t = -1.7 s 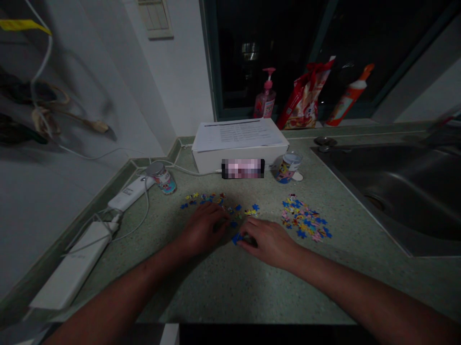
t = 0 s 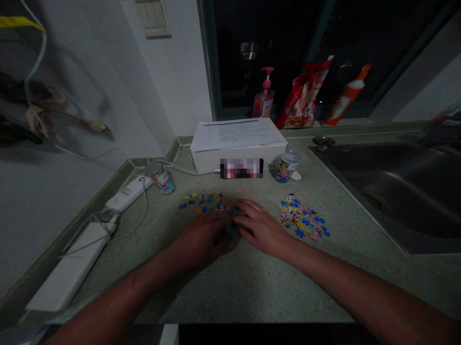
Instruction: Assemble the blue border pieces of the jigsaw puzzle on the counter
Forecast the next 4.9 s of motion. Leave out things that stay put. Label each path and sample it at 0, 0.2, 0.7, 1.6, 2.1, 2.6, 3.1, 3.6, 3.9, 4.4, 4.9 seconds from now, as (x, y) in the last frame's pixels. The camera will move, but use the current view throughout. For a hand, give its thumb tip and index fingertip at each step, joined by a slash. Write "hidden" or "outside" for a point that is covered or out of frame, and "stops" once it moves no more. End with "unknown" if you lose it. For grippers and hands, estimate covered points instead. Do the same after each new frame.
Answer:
joined blue puzzle pieces: (229, 235) (224, 231) (226, 231) (229, 232) (233, 233) (238, 232) (242, 232) stops
blue puzzle piece: hidden hidden hidden hidden hidden hidden hidden (214, 217) (214, 218) (217, 220) (225, 224)
left hand: (223, 238)/(228, 235) (220, 233)/(225, 233) (221, 232)/(223, 232) (227, 235)/(228, 235) (228, 240)/(226, 244) (233, 246)/(232, 248) (219, 220)/(219, 225) (204, 215)/(208, 215) (210, 222)/(219, 215) (214, 222)/(217, 219) (222, 226)/(226, 226)
right hand: (241, 227)/(232, 223) (237, 230)/(232, 223) (237, 230)/(232, 226) (244, 220)/(237, 217) (256, 232)/(240, 235) (250, 230)/(239, 229) (240, 238)/(236, 228) (244, 237)/(237, 229) (252, 225)/(241, 222) (254, 223)/(245, 222) (251, 234)/(246, 232)

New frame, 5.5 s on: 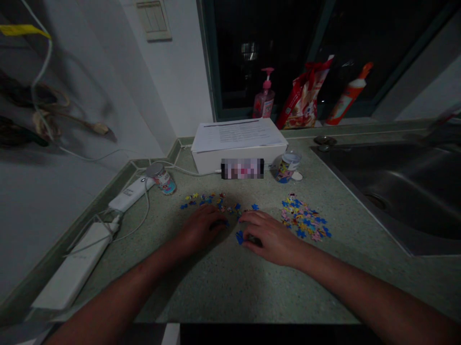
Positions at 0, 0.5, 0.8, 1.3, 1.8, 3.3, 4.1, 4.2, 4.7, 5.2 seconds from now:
left hand: (223, 226)/(228, 225) (224, 226)/(227, 226) (225, 226)/(227, 225) (219, 222)/(225, 220) (223, 226)/(228, 225) (226, 222)/(232, 223) (199, 216)/(199, 219) (197, 219)/(195, 222) (190, 230)/(192, 232) (185, 235)/(188, 231)
right hand: (245, 243)/(244, 243) (246, 242)/(245, 237) (246, 242)/(245, 239) (251, 231)/(247, 234) (252, 228)/(248, 231) (251, 229)/(246, 231) (253, 225)/(246, 225) stops

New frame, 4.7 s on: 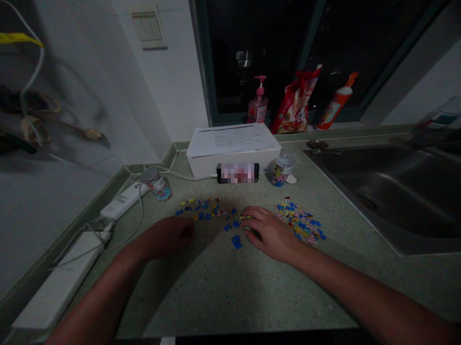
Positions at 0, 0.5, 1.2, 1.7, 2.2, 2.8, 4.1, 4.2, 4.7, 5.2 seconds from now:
blue puzzle piece: (186, 239) (186, 239) (210, 238) (216, 240) (218, 240) (219, 238) stops
left hand: (185, 237)/(187, 239) (180, 242)/(183, 237) (203, 239)/(204, 240) (212, 241)/(213, 242) (213, 240)/(212, 242) (209, 234)/(210, 236) (211, 234)/(212, 236) (213, 237)/(214, 238) (194, 214)/(197, 214) (205, 220)/(210, 214)
right hand: (248, 230)/(241, 230) (248, 230)/(241, 230) (249, 230)/(241, 229) (249, 230)/(239, 228) (249, 230)/(239, 228) (249, 230)/(239, 228) (249, 230)/(240, 229) (249, 228)/(241, 225) (252, 224)/(243, 218) (252, 224)/(244, 218)

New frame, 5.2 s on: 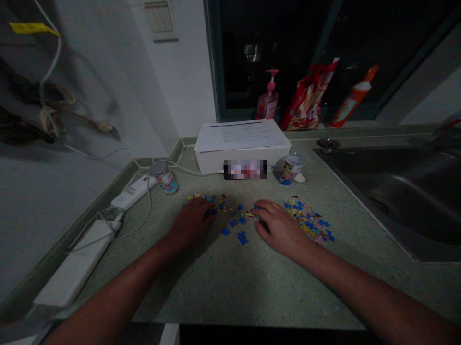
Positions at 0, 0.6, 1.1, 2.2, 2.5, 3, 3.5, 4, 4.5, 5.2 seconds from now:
left hand: (211, 215)/(215, 209) (212, 217)/(220, 216) (206, 212)/(211, 213) (211, 218)/(214, 218) (210, 215)/(212, 214) (216, 212)/(223, 206) (189, 200)/(193, 198) (185, 202)/(191, 198) (189, 203)/(194, 200) (190, 205)/(197, 202)

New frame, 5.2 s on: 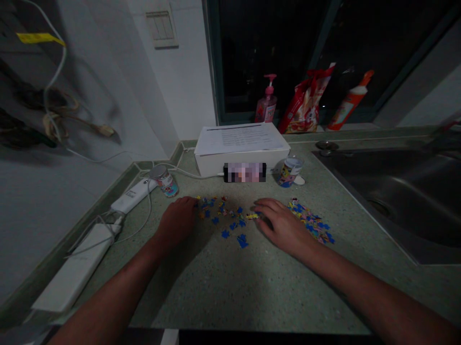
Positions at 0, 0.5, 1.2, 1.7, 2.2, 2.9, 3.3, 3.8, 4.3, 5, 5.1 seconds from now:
cartoon-printed puzzle can: (290, 172) (290, 173) (275, 176) (231, 212) (256, 202) (281, 176) stops
left hand: (190, 208)/(197, 205) (190, 208)/(197, 203) (208, 210)/(208, 191) (220, 217)/(215, 196) (223, 225)/(223, 200) (221, 224)/(225, 203) (221, 224)/(225, 202) (225, 228)/(232, 221) (225, 229)/(228, 231) (223, 227)/(228, 227) (223, 227)/(228, 227)
right hand: (260, 217)/(251, 212) (297, 178)/(292, 163) (292, 186)/(290, 171) (252, 225)/(244, 210) (255, 216)/(254, 199) (275, 186)/(280, 173) (281, 178)/(284, 164) (281, 179)/(285, 160) (269, 211)/(258, 205) (246, 250)/(235, 245) (245, 250)/(235, 245)

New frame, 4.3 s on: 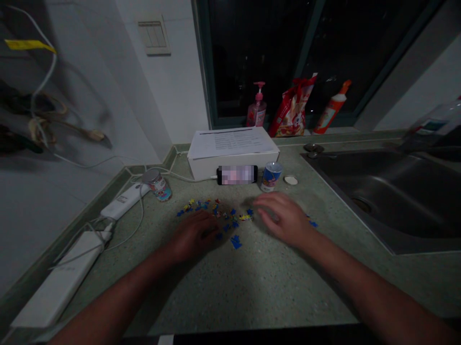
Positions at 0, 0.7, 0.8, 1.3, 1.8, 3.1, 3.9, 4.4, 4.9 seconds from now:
left hand: (218, 231)/(222, 233) (217, 229)/(221, 229) (217, 229)/(222, 229) (217, 229)/(221, 228) (217, 229)/(221, 228) (222, 237)/(227, 237) (229, 249)/(236, 247) stops
right hand: (261, 211)/(250, 206) (239, 251)/(229, 247) (239, 251)/(229, 246) (240, 248)/(232, 236) (246, 246)/(239, 238) (249, 243)/(246, 238) (248, 241)/(243, 238) stops

